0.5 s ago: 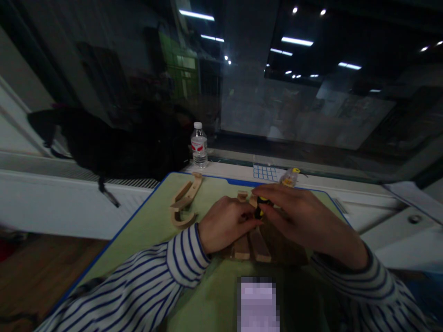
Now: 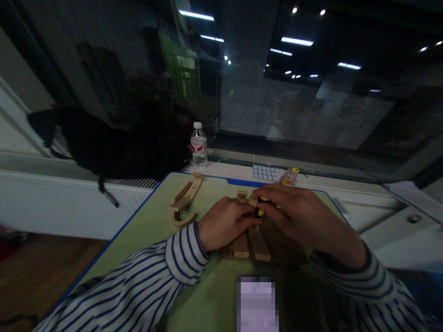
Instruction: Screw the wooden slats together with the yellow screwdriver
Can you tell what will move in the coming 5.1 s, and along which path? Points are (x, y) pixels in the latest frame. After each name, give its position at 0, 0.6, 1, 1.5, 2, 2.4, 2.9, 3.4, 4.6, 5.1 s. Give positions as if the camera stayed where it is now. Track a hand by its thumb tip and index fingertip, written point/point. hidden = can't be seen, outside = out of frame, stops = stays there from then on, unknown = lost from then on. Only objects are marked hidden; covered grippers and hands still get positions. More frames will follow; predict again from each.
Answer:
left hand: (259, 221)/(258, 221) (258, 221)/(259, 222) (258, 221)/(261, 221) (254, 215)/(257, 212) (240, 228)/(255, 222) (237, 231)/(253, 225) stops
right hand: (263, 207)/(252, 198) (262, 206)/(254, 197) (262, 207)/(253, 198) (264, 208)/(252, 196) (268, 211)/(252, 196) (262, 212)/(250, 196) (262, 212)/(253, 195) (262, 220)/(247, 200) (262, 207)/(261, 194) (258, 215)/(248, 194)

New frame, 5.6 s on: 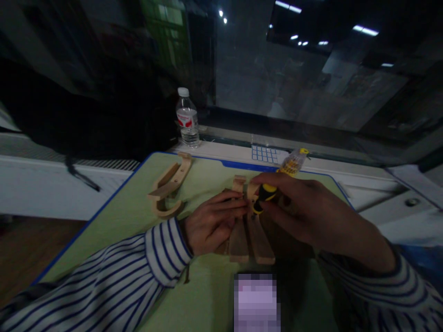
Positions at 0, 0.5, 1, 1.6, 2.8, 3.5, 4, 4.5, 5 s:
left hand: (233, 223)/(252, 213) (233, 221)/(253, 213) (234, 220)/(254, 213) (262, 215)/(256, 204) (268, 212)/(258, 206) (263, 212)/(259, 208) (260, 213)/(260, 214) (263, 211)/(256, 208) (263, 211)/(256, 207)
right hand: (268, 207)/(252, 181) (268, 207)/(255, 181) (266, 204)/(256, 180) (268, 202)/(256, 173) (273, 197)/(256, 178) (267, 196)/(254, 187) (263, 199)/(256, 190) (266, 199)/(256, 176) (272, 195)/(256, 181)

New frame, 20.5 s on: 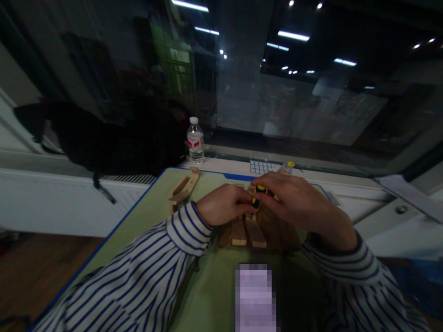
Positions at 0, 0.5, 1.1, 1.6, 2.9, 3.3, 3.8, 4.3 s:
left hand: (254, 210)/(256, 213) (256, 211)/(255, 210) (255, 211)/(257, 213) (254, 211)/(257, 214) (238, 186)/(236, 183) (247, 192)/(250, 180) (250, 192)/(251, 188) (243, 204)/(250, 198)

